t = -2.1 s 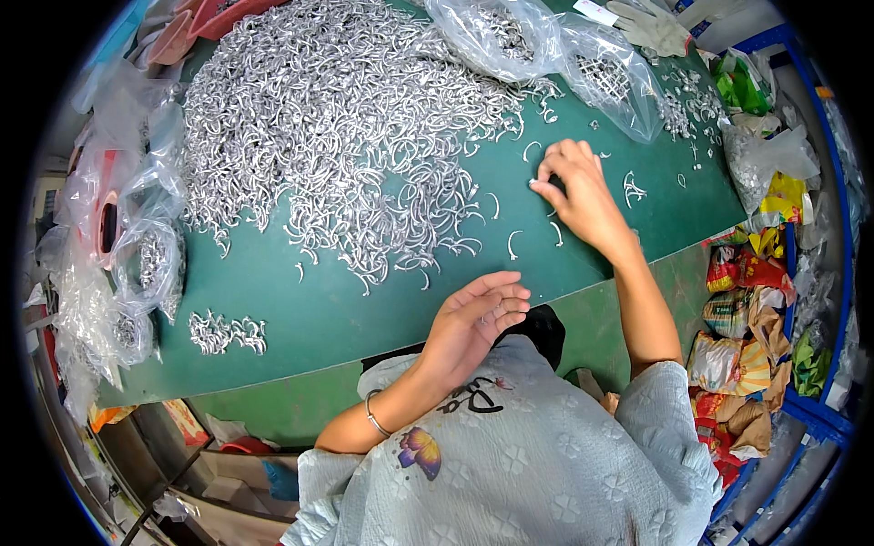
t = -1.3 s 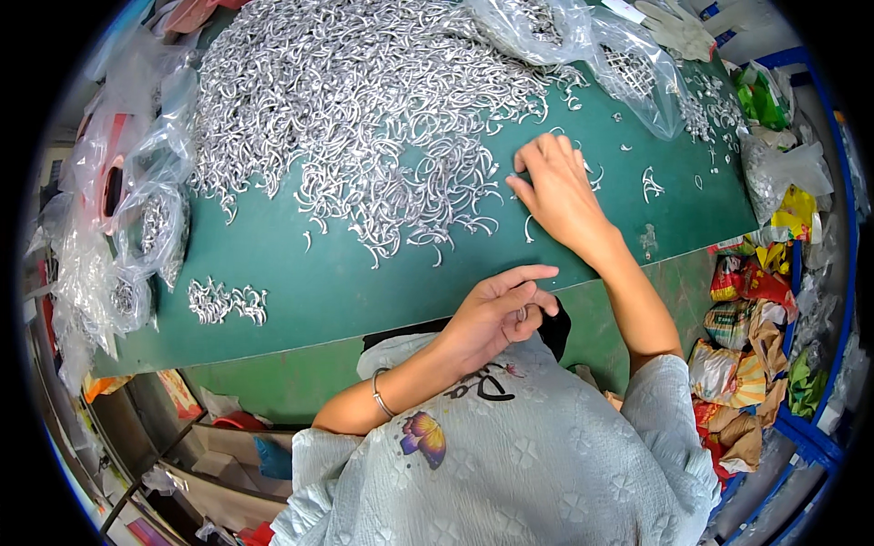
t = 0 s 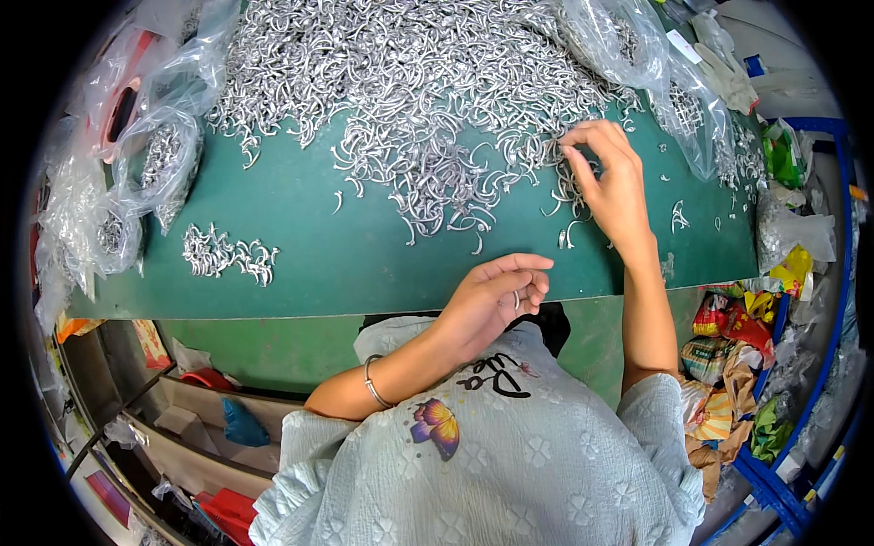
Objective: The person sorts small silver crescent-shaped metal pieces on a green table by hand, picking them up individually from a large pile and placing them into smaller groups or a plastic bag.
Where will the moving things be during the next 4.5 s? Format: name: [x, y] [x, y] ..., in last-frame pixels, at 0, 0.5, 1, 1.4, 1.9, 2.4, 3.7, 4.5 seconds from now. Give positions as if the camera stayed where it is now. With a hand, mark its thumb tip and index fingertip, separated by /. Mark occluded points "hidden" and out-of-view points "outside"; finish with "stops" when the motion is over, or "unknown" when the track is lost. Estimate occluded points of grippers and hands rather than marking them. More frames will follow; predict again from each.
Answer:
bunch of silver crescent metal pieces: [516, 299] [516, 295] [499, 275] [501, 284] [508, 273] [499, 268] [515, 298] [506, 285]
left hand: [530, 274]/[551, 265] [525, 269]/[547, 259] [501, 242]/[529, 235] [504, 244]/[530, 239] [503, 248]/[529, 240] [490, 238]/[516, 229] [526, 270]/[552, 275] [512, 255]/[534, 240]
right hand: [564, 155]/[567, 148] [570, 185]/[574, 172] [536, 230]/[537, 215] [552, 208]/[558, 206] [554, 178]/[560, 177] [534, 210]/[541, 200] [547, 159]/[549, 137] [509, 156]/[517, 147]

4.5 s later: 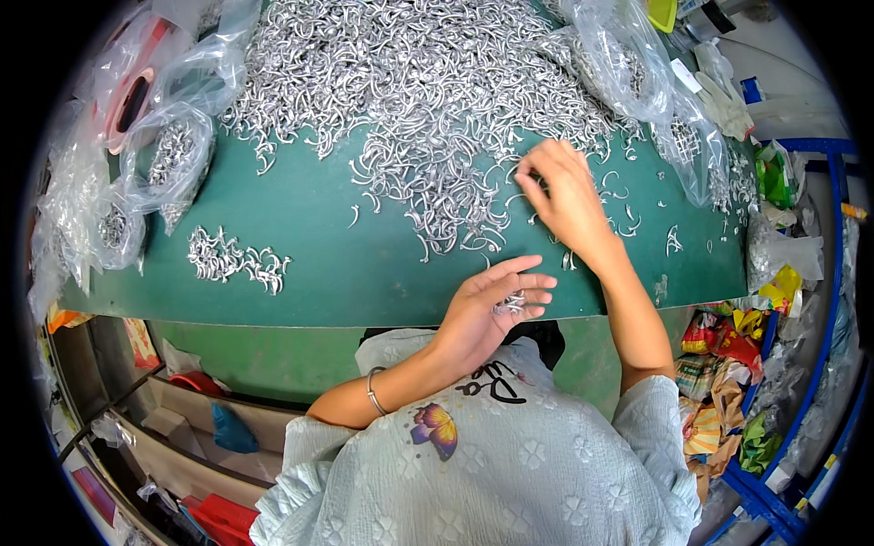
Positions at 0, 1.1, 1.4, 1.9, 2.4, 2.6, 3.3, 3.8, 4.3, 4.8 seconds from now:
bunch of silver crescent metal pieces: [511, 303] [503, 291] [508, 290] [506, 298] [507, 300] [503, 289] [517, 319] [510, 319] [507, 318] [501, 317]
left hand: [519, 276]/[538, 261] [510, 261]/[529, 254] [511, 257]/[533, 250] [517, 267]/[540, 263] [519, 269]/[538, 252] [502, 255]/[530, 248] [532, 297]/[552, 275] [525, 296]/[541, 283] [522, 296]/[538, 286] [516, 295]/[531, 286]
right hand: [517, 181]/[525, 172] [533, 161]/[542, 151] [546, 200]/[554, 183] [549, 193]/[557, 185] [555, 200]/[562, 193] [525, 260]/[527, 240] [560, 187]/[560, 168] [561, 196]/[560, 179] [544, 234]/[548, 207] [582, 184]/[585, 170]

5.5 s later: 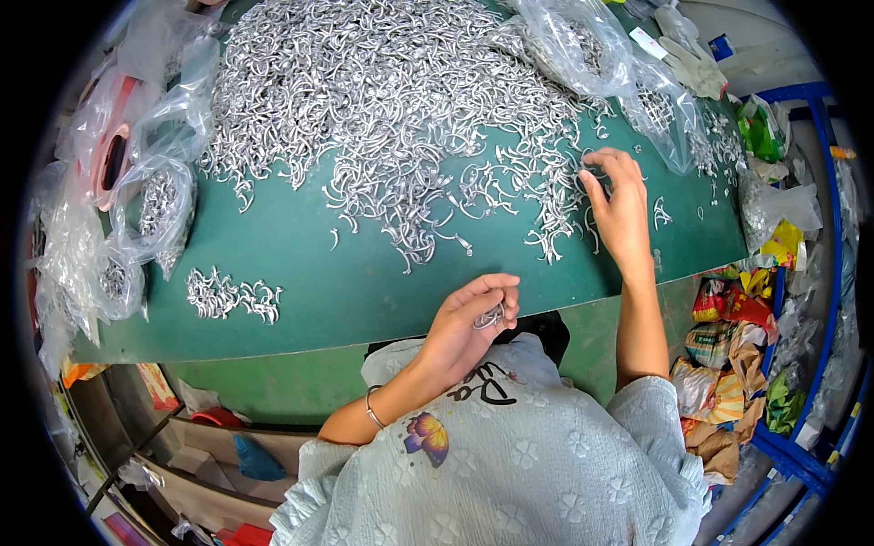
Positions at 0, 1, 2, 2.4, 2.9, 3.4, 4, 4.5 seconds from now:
bunch of silver crescent metal pieces: [489, 317] [485, 321] [486, 316] [489, 323] [494, 318] [495, 309] [488, 299] [496, 281]
left hand: [500, 292]/[516, 282] [494, 292]/[511, 274] [494, 277]/[519, 286] [501, 288]/[523, 289] [510, 316]/[528, 287] [504, 278]/[528, 264] [501, 269]/[523, 257] [494, 245]/[519, 238]
right hand: [583, 174]/[587, 157] [549, 198]/[556, 192] [498, 235]/[491, 195] [548, 188]/[540, 174] [544, 203]/[547, 181] [520, 174]/[526, 161] [558, 169]/[553, 165] [549, 218]/[543, 209]

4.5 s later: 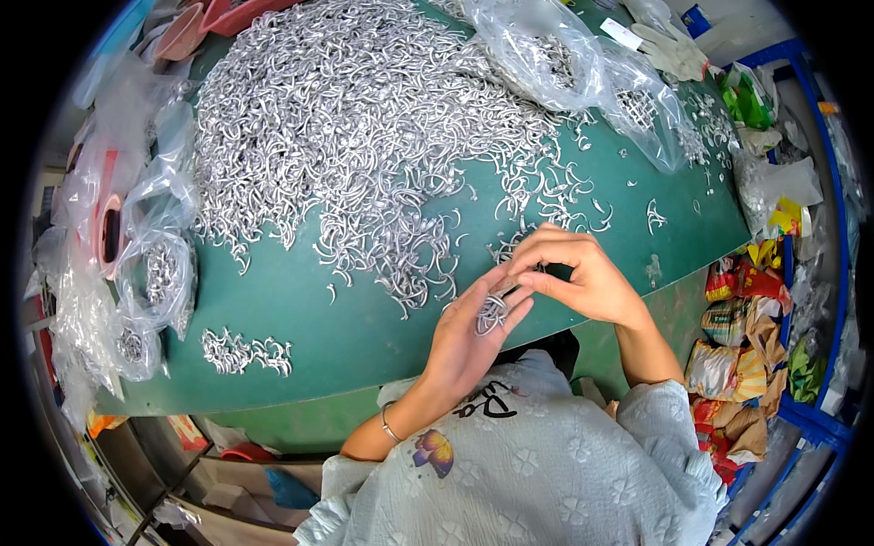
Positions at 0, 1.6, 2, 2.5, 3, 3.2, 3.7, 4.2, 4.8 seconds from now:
bunch of silver crescent metal pieces: [492, 314] [479, 354] [476, 354] [480, 339] [479, 340] [466, 359] [461, 354] [452, 333] [599, 244]
left hand: [484, 281]/[510, 267] [488, 327]/[512, 321] [485, 327]/[509, 318] [471, 308]/[500, 308] [461, 307]/[498, 301] [453, 320]/[493, 328] [449, 312]/[480, 330] [417, 307]/[462, 278] [450, 338]/[455, 292]
right hand: [536, 247]/[528, 238] [528, 222]/[524, 204] [549, 229]/[549, 214] [512, 290]/[521, 280] [505, 264]/[505, 247] [492, 266]/[482, 249] [486, 270]/[486, 251] [510, 275]/[477, 258] [606, 216]/[590, 224]

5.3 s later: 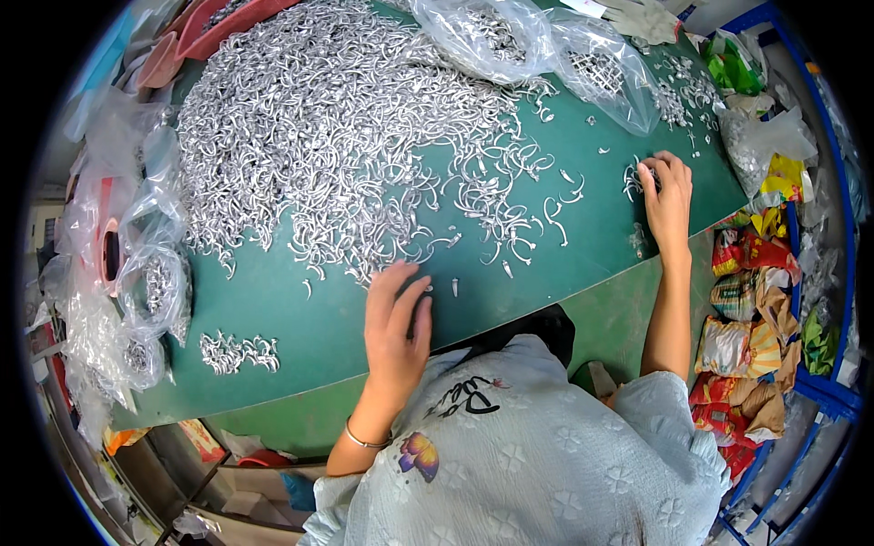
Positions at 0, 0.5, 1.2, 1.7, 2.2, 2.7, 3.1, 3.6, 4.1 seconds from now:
left hand: [426, 302]/[427, 278] [440, 286]/[451, 263] [490, 285]/[520, 286] [452, 263]/[520, 269] [477, 275]/[518, 266] [531, 292]/[538, 253] [480, 268]/[492, 240] [532, 269]/[554, 273] [519, 282]/[548, 293]
right hand: [641, 168]/[647, 164] [557, 236]/[567, 228] [545, 225]/[555, 214] [551, 216]/[560, 206] [539, 235]/[547, 226] [577, 231]/[586, 232] [581, 213]/[585, 195] [575, 200]/[580, 185] [543, 243]/[553, 233]

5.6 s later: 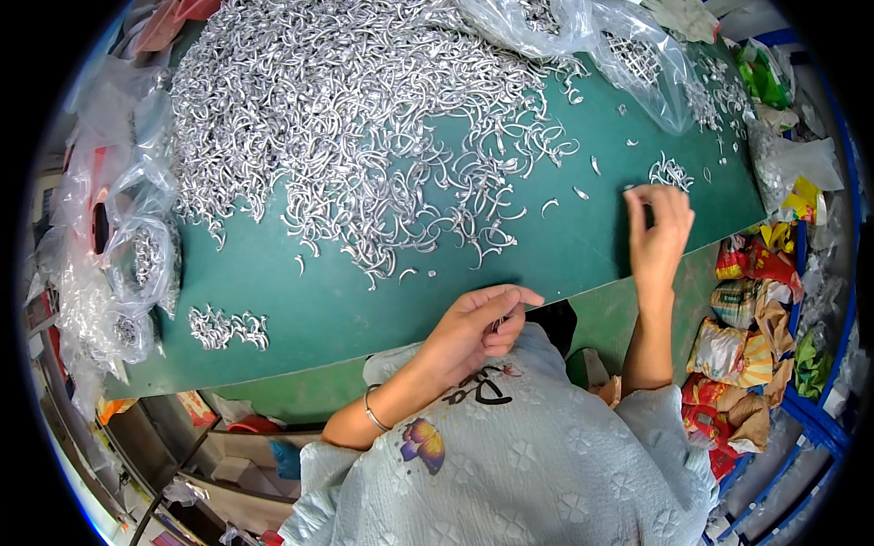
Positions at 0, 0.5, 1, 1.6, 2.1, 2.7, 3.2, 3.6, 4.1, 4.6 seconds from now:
small bunch of silver crescent metal pieces: [497, 324] [494, 323] [490, 334] [484, 324] [471, 339] [468, 325] [477, 314] [476, 311] [474, 302] [480, 303]
left hand: [513, 292]/[539, 304] [491, 272]/[527, 280] [497, 302]/[523, 299] [473, 289]/[517, 297] [463, 305]/[494, 327] [466, 294]/[501, 293] [473, 284]/[506, 278] [471, 280]/[504, 273] [472, 275]/[502, 265] [474, 273]/[505, 262]
right hand: [622, 197]/[629, 197] [529, 258]/[537, 243] [525, 243]/[529, 232] [519, 258]/[529, 246] [486, 263]/[505, 259] [504, 234]/[512, 226] [541, 222]/[551, 210] [522, 243]/[532, 232] [537, 215]/[542, 204] [532, 221]/[538, 216]

